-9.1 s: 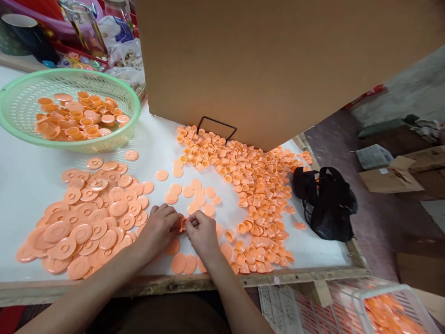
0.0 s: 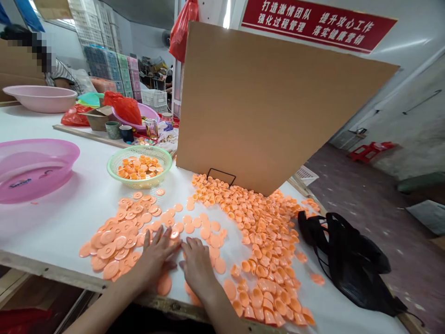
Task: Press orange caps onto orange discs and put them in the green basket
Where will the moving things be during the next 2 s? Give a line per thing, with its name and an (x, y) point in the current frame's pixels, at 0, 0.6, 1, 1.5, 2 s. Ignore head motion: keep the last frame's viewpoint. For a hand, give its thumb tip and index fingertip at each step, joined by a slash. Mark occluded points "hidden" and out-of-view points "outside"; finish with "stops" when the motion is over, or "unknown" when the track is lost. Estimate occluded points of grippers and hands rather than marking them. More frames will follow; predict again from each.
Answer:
orange cap: hidden hidden hidden (208, 198) (203, 235)
orange disc: hidden (176, 248) (175, 244) (191, 236) (190, 237)
left hand: (166, 254)/(178, 237) (164, 246)/(172, 238) (169, 232)/(180, 229) (184, 235)/(190, 234) (186, 238)/(190, 233)
right hand: (183, 257)/(179, 243) (191, 228)/(187, 222) (196, 221)/(193, 224) (206, 198)/(208, 198) (206, 237)/(204, 241)

